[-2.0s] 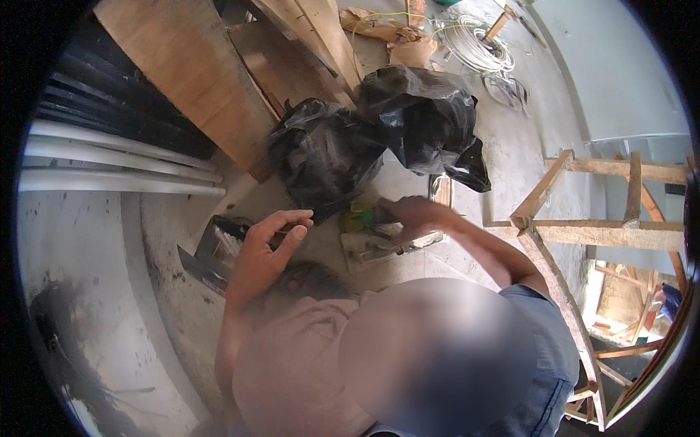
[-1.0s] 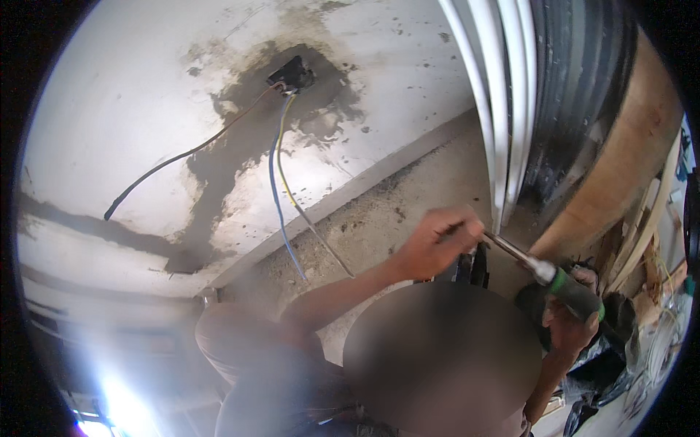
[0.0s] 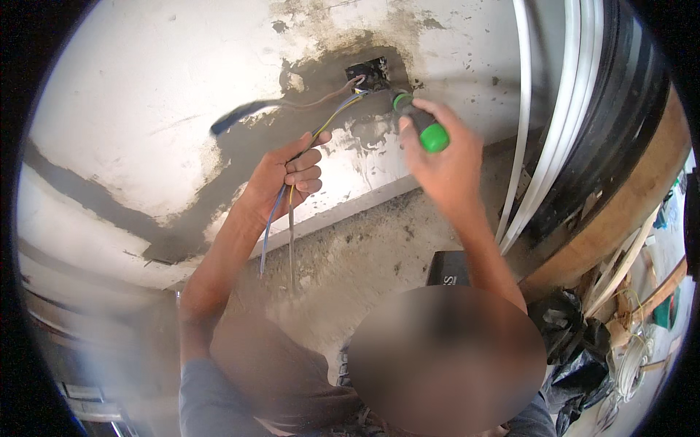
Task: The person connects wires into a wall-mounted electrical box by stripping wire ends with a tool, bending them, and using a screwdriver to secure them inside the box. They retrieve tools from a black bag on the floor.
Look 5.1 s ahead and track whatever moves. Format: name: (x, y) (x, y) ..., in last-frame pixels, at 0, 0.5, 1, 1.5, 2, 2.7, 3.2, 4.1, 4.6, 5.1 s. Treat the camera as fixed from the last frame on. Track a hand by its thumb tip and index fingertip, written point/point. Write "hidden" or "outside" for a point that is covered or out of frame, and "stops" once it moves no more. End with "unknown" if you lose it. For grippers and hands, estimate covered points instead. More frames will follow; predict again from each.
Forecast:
green and black screwdriver: (407, 107) (409, 105) (429, 92) (403, 118) (415, 119) (395, 119) (430, 115) (414, 93) (415, 124) (423, 99)
blue and yellow wires: (291, 175) (286, 172) (284, 167) (287, 178) (291, 179) (285, 180) (286, 180) (290, 179) (291, 178) (288, 95)
left hand: (306, 134)/(327, 137) (306, 135)/(326, 140) (303, 132)/(324, 136) (307, 135)/(330, 136) (311, 131)/(335, 128) (309, 135)/(332, 132) (309, 135)/(330, 132) (309, 134)/(329, 131) (305, 135)/(326, 132) (288, 74)/(315, 68)
right hand: (414, 120)/(424, 103) (419, 123)/(436, 104) (458, 88)/(456, 88) (404, 143)/(421, 122) (422, 139)/(435, 127) (397, 143)/(413, 123) (447, 133)/(455, 123) (423, 117)/(437, 100) (431, 137)/(441, 124) (444, 103)/(441, 102)

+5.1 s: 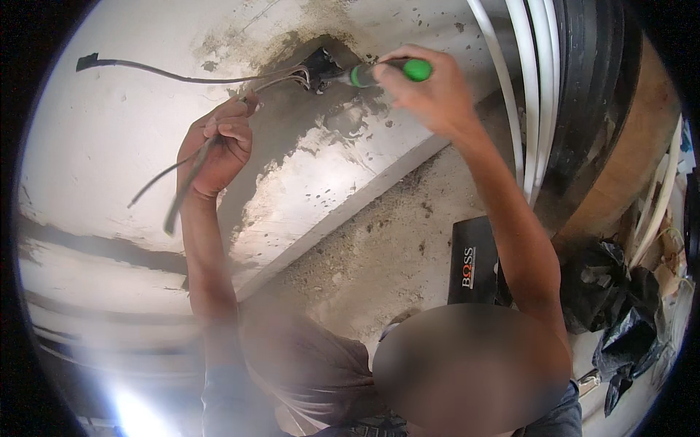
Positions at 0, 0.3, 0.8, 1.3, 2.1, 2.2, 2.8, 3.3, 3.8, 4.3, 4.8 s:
green and black screwdriver: (363, 75) (389, 75) (371, 111) (360, 115) (358, 111) (360, 109) (369, 109) (367, 118) (347, 104) (367, 111) (368, 122)
blue and yellow wires: (219, 131) (215, 131) (225, 149) (220, 151) (248, 160) (250, 157) (248, 149) (290, 174) stops
gray-brown wire with black taped end: (195, 80) (195, 80) (195, 80) (195, 80) (189, 112) (214, 158) (225, 137) stops
left hand: (231, 105)/(250, 90) (226, 105)/(245, 89) (230, 120)/(252, 109) (233, 121)/(255, 110) (261, 101)/(289, 92) (263, 102)/(290, 91) (264, 119)/(288, 108) (335, 107)/(358, 101) (345, 103)/(370, 105) (353, 108)/(387, 112) (356, 121)/(388, 124)
right hand: (384, 71)/(386, 71) (414, 67)/(414, 69) (389, 132)/(394, 110) (377, 141)/(380, 115) (375, 135)/(379, 112) (375, 131)/(378, 109) (381, 130)/(385, 108) (383, 147)/(384, 106) (380, 94)/(404, 38) (387, 133)/(390, 114) (389, 139)/(392, 129)

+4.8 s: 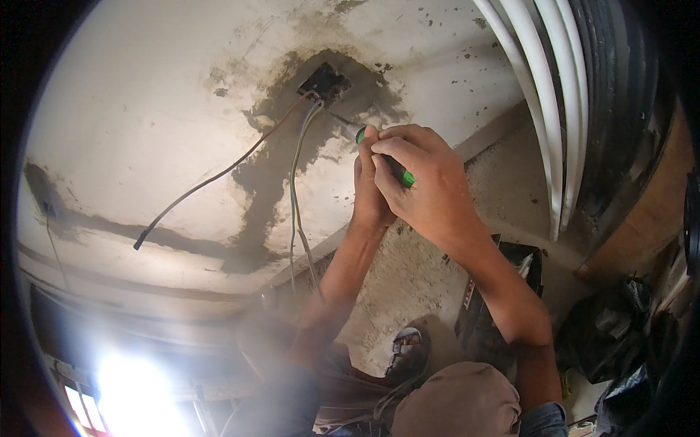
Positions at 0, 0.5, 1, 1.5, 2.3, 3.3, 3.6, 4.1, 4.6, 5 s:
green and black screwdriver: (367, 141) (364, 140) (363, 138) (364, 137) (364, 132) (363, 134) (361, 136) (372, 133) (382, 131) (400, 135)
left hand: (361, 136)/(395, 138) (354, 135)/(389, 136) (353, 135)/(388, 133) (354, 133)/(390, 128) (357, 126)/(393, 130) (357, 128)/(392, 129) (355, 131)/(389, 128) (340, 106)/(379, 98) (377, 115)/(407, 127) (362, 147)/(386, 145)
right hand: (383, 161)/(385, 150) (377, 160)/(378, 146) (378, 158)/(377, 144) (379, 154)/(378, 141) (379, 150)/(378, 137) (381, 152)/(379, 139) (379, 154)/(375, 141) (339, 84)/(355, 30) (418, 122)/(431, 76) (414, 157)/(417, 124)

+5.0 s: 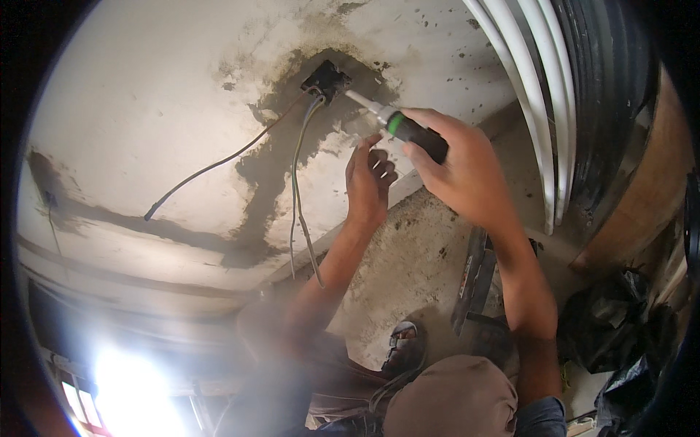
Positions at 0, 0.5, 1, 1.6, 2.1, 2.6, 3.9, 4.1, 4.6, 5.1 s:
green and black screwdriver: (398, 125) (364, 68) (364, 63) (374, 78) (385, 74) (375, 75) (369, 91) (378, 94) (369, 123) (361, 121)
left hand: (362, 139)/(386, 138) (347, 73)/(378, 62) (340, 67)/(368, 59) (360, 76)/(385, 74) (362, 77)/(385, 76) (356, 79)/(379, 74) (376, 279)/(386, 289) (375, 282)/(386, 292) (378, 285)/(388, 297) (376, 289)/(386, 300)
right hand: (411, 145)/(414, 114) (376, 74)/(376, 58) outside (391, 80)/(395, 65) (395, 77)/(397, 64) (391, 77)/(389, 63) (382, 106)/(385, 93) (393, 112)/(395, 97) (380, 154)/(384, 141) (365, 158)/(375, 138)

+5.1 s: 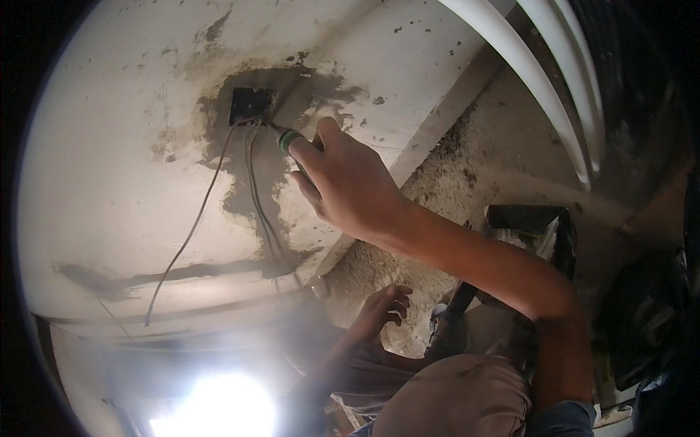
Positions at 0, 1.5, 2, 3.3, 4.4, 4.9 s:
green and black screwdriver: (291, 142) (499, 170) (499, 170) (499, 170) (499, 170) (518, 155)
blue and yellow wires: (256, 202) (269, 215) (267, 232) stops
gray-brown wire with black taped end: (197, 219) (237, 159) (198, 179) (167, 249) (179, 252) (179, 252)
left hand: (391, 289)/(409, 295) (266, 166)/(289, 154) (281, 216)/(301, 204) (384, 198)/(405, 203) (430, 279)/(440, 280) (322, 248)/(338, 245)
right hand: (309, 182)/(311, 157) (308, 91)/(287, 76) (304, 88)/(288, 66) (296, 84)/(269, 65) (498, 169)/(493, 154) (529, 163)/(520, 141)

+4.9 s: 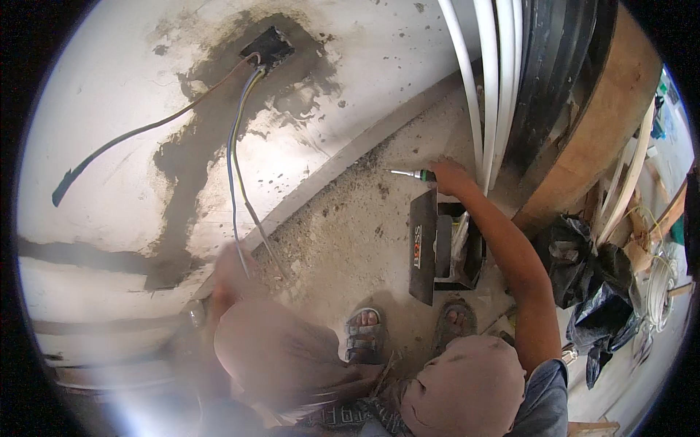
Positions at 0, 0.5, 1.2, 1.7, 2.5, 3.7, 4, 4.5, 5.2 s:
green and black screwdriver: (427, 175) (429, 160) (478, 246) (438, 276) (313, 108) (319, 96) (312, 95) (310, 102) (316, 108)
blue and yellow wires: (234, 169) (360, 72) (374, 36) (359, 80) stops
left hand: (233, 244)/(246, 245) (309, 49)/(314, 46) (293, 9)/(314, 19) (401, 214)/(419, 218) (294, 87)/(314, 87) (290, 77)/(313, 73) (285, 71)/(311, 71) (287, 74)/(313, 73) (292, 78)/(318, 79)
right hand: (436, 180)/(430, 164) (442, 178)/(444, 159) (491, 256)/(474, 255) (460, 279)/(432, 289) (320, 125)/(321, 100) (322, 112)/(322, 80) (317, 111)/(317, 83) (319, 122)/(308, 83) (326, 122)/(314, 90)

